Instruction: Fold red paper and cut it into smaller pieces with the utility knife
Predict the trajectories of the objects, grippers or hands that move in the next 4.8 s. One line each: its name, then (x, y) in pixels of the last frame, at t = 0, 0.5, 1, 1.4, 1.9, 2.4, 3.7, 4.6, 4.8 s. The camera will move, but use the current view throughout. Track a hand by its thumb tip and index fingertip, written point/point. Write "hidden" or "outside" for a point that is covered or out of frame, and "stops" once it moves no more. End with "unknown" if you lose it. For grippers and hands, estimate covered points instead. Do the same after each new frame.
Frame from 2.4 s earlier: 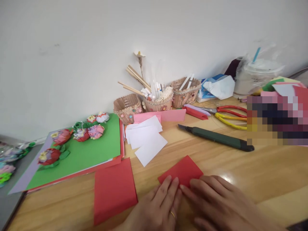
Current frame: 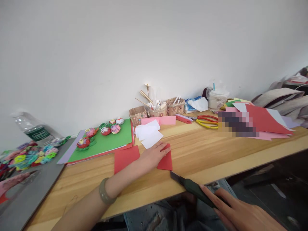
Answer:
dark green utility knife: (198, 191) (199, 191) (201, 189) (194, 170) (192, 142) (199, 135) stops
red paper sheet: (165, 158) (168, 160) (168, 160) (169, 160) (168, 160) (153, 130) (150, 131) stops
red paper sheet: (126, 158) (126, 158) (126, 158) (126, 158) (126, 158) (126, 158) (168, 184) (169, 179) (170, 178)
left hand: (159, 155)/(170, 149) (168, 159)/(169, 150) (167, 159)/(169, 150) (167, 158)/(167, 147) (161, 155)/(165, 141) (142, 132)/(142, 123) (166, 196)/(166, 186) (156, 179)/(159, 182) (157, 181)/(160, 181)
right hand: (218, 205)/(198, 187) (228, 209)/(197, 184) (233, 213)/(201, 184) (207, 180)/(191, 163) (199, 147)/(192, 137) (205, 139)/(202, 130) (184, 187)/(170, 185) (185, 176)/(178, 171) (186, 176)/(179, 172)

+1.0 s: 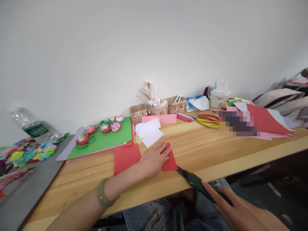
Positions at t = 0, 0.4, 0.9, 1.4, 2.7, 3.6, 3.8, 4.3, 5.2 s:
dark green utility knife: (202, 187) (194, 168) (193, 140) (200, 133) stops
red paper sheet: (168, 158) (169, 158) (168, 158) (153, 128) (151, 129) stops
red paper sheet: (127, 158) (127, 158) (127, 158) (127, 158) (169, 181) (170, 177) (171, 176) (172, 180) (172, 181)
left hand: (168, 157)/(169, 148) (167, 156)/(168, 145) (162, 153)/(166, 139) (143, 130)/(142, 121) (167, 194)/(167, 184) (157, 177)/(160, 180) (158, 178)/(161, 179) (157, 181)/(162, 178) (156, 183)/(163, 181)
right hand: (234, 210)/(203, 182) (208, 178)/(192, 161) (200, 145)/(193, 136) (206, 137)/(203, 129) (184, 185)/(170, 182) (186, 174)/(179, 169) (187, 174)/(180, 170) stops

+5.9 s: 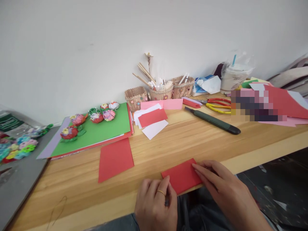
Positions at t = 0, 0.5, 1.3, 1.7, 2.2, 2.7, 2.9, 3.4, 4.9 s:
dark green utility knife: (213, 121) (213, 121) (213, 121) (213, 121) (213, 121) (213, 121) (213, 121) (211, 119) (230, 181)
red paper sheet: (181, 176) (181, 176) (188, 176) (189, 174) (188, 177) (171, 176) (168, 174) (176, 184) (186, 148)
left hand: (164, 181)/(170, 178) (164, 181)/(170, 178) (182, 191)/(185, 178) (181, 200)/(187, 180) (179, 208)/(186, 189) (161, 213)/(168, 191) (165, 218)/(168, 189) (149, 201)/(175, 203) (185, 145)/(187, 136)
right hand: (204, 171)/(193, 166) (202, 172)/(193, 165) (192, 214)/(189, 182) (201, 198)/(190, 182) (214, 192)/(193, 181) (219, 189)/(202, 173) (222, 146)/(216, 131) (209, 124)/(210, 114) (271, 203)/(230, 178)

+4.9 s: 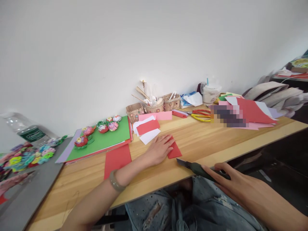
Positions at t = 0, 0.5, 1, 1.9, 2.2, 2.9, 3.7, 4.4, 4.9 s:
dark green utility knife: (203, 171) (203, 168) (204, 168) (188, 135) (190, 126) (190, 127) (190, 126) (197, 129) (197, 129)
red paper sheet: (172, 148) (172, 148) (172, 148) (173, 148) (173, 147) (149, 129) stops
red paper sheet: (117, 160) (117, 160) (117, 160) (117, 160) (117, 160) (117, 160) (118, 156) (162, 172) (162, 170)
left hand: (172, 147)/(175, 140) (172, 147)/(174, 139) (174, 149)/(175, 139) (174, 149)/(174, 138) (167, 143)/(170, 131) (139, 121)/(136, 109) (112, 163)/(114, 159) (157, 183)/(157, 187) (149, 175)/(155, 178)
right hand: (229, 184)/(202, 168) (218, 182)/(199, 164) (225, 183)/(203, 164) (192, 139)/(188, 133) (197, 130)/(190, 123) (196, 131)/(194, 126) (194, 130)/(192, 124) (178, 172)/(172, 168) (173, 164)/(175, 158)

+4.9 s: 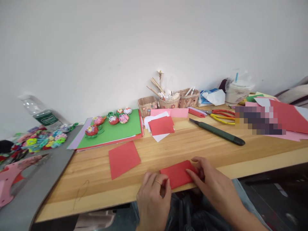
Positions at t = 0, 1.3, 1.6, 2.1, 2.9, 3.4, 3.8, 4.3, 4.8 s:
red paper sheet: (178, 175) (176, 174) (176, 174) (176, 174) (174, 167) (178, 164) (177, 167) (163, 168) (169, 165)
left hand: (164, 178)/(169, 181) (161, 176)/(166, 175) (161, 176)/(166, 175) (162, 176)/(167, 177) (161, 169)/(166, 171) (174, 176)/(180, 169) (165, 183)/(177, 176) (138, 185)/(159, 181) (157, 186)/(169, 179)
right hand: (190, 168)/(192, 162) (190, 165)/(192, 171) (190, 165)/(192, 171) (190, 166)/(192, 171) (187, 159)/(190, 164) (183, 186)/(180, 169) (185, 189)/(177, 174) (207, 189)/(189, 173) (184, 211)/(168, 177)

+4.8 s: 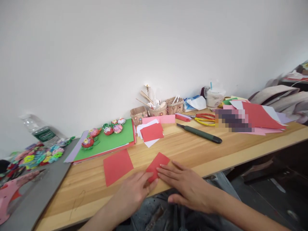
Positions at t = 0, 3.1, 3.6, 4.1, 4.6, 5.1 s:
dark green utility knife: (200, 133) hidden hidden hidden (178, 166) (191, 144)
left hand: (147, 187)/(158, 180) (157, 159)/(161, 152) (160, 167)/(162, 151) (160, 168)/(162, 151) (160, 168)/(159, 145) (156, 157)/(157, 139)

